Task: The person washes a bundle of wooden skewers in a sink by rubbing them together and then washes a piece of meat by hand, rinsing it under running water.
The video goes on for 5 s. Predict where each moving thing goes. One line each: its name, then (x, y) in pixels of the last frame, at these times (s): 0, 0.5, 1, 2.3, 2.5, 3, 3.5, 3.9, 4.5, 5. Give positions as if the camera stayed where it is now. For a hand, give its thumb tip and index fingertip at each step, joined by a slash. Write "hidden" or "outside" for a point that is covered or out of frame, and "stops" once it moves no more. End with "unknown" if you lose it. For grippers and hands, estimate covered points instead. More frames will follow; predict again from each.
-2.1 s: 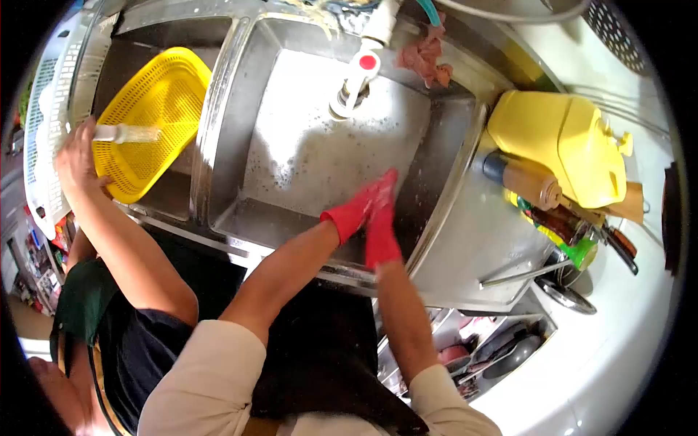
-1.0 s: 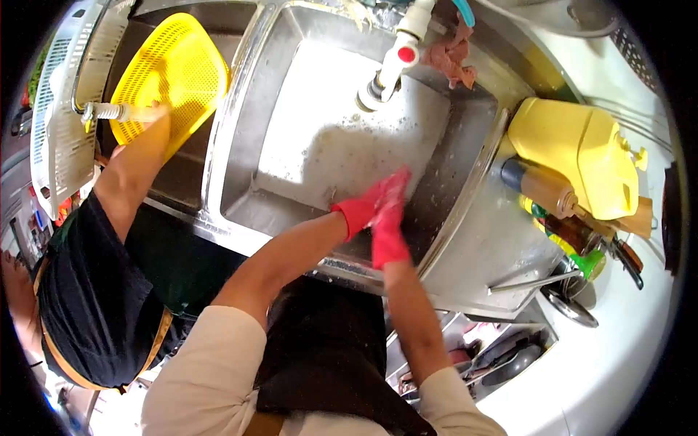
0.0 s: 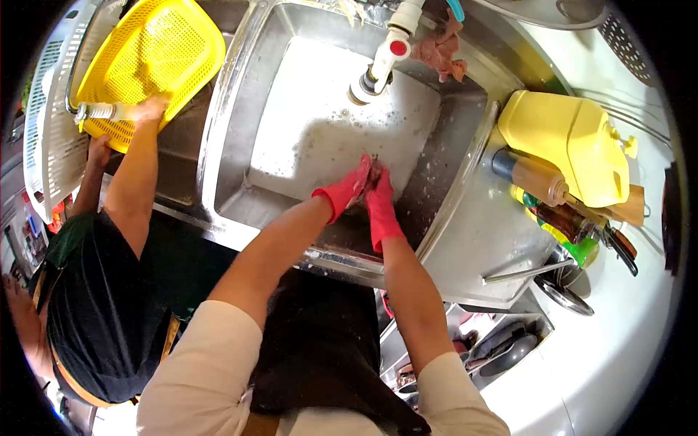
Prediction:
bundle of wooden skewers: (373, 170) (333, 148) (373, 160) (364, 190) (361, 197) (379, 190) (264, 146) (174, 36) hidden hidden
left hand: (368, 155)/(379, 167) (333, 145)/(351, 139) (369, 168)/(380, 172) (382, 197)/(382, 192) (386, 198)/(380, 199) (388, 201)/(372, 191) (292, 168)/(291, 167) (184, 52)/(180, 60) (192, 79)/(185, 68) (304, 144)/(283, 114)
right hand: (362, 180)/(373, 162) (341, 161)/(351, 142) (391, 154)/(383, 145) (369, 136)/(368, 129) (385, 145)/(384, 134) (438, 129)/(421, 127) (418, 172)/(409, 163) (428, 187)/(418, 178) (402, 172)/(394, 168) (394, 131)/(404, 120)

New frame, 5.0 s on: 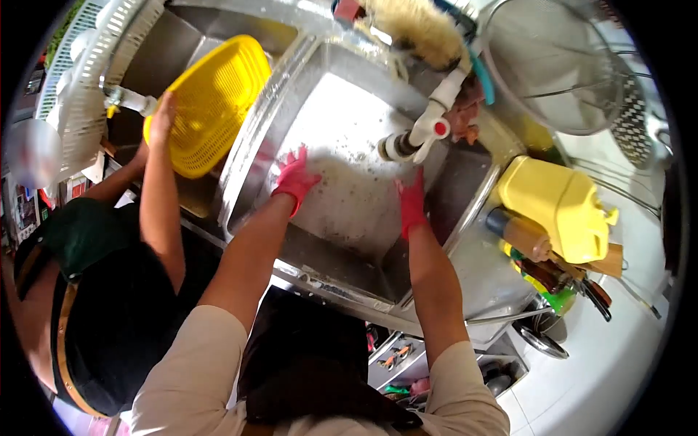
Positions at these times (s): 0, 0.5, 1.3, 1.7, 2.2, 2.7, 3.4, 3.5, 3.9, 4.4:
pinkish meat-like cloth: (464, 118) (464, 118) (416, 156) (382, 217) (405, 222) (422, 254) (423, 236) (447, 282) (414, 270) (551, 340)
left hand: (318, 178)/(302, 146) (331, 205)/(324, 201) (345, 171)/(353, 180) (371, 197)/(372, 189) (393, 221)/(399, 207) (416, 247)/(426, 242) (359, 185)/(348, 170) (357, 191)/(347, 173) (408, 253)/(454, 265) (583, 340)/(553, 346)
right hand: (402, 178)/(412, 170) (368, 207)/(370, 209) (410, 150)/(420, 139) (393, 238)/(396, 212) (420, 238)/(419, 233) (444, 266)/(440, 244) (488, 245)/(490, 235) (481, 266)/(484, 256) (391, 297)/(394, 293) (587, 262)/(590, 254)

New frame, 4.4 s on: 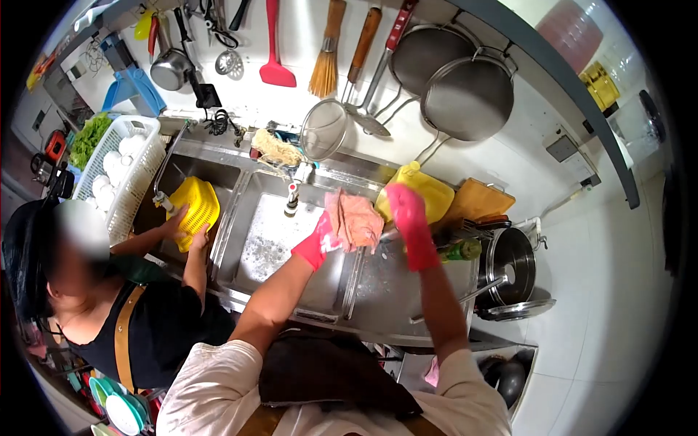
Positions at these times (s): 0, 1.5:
pinkish meat-like cloth: (354, 220) (326, 247)
left hand: (367, 206)/(375, 229) (328, 214)/(343, 225)
right hand: (392, 194)/(392, 190) (340, 229)/(338, 229)

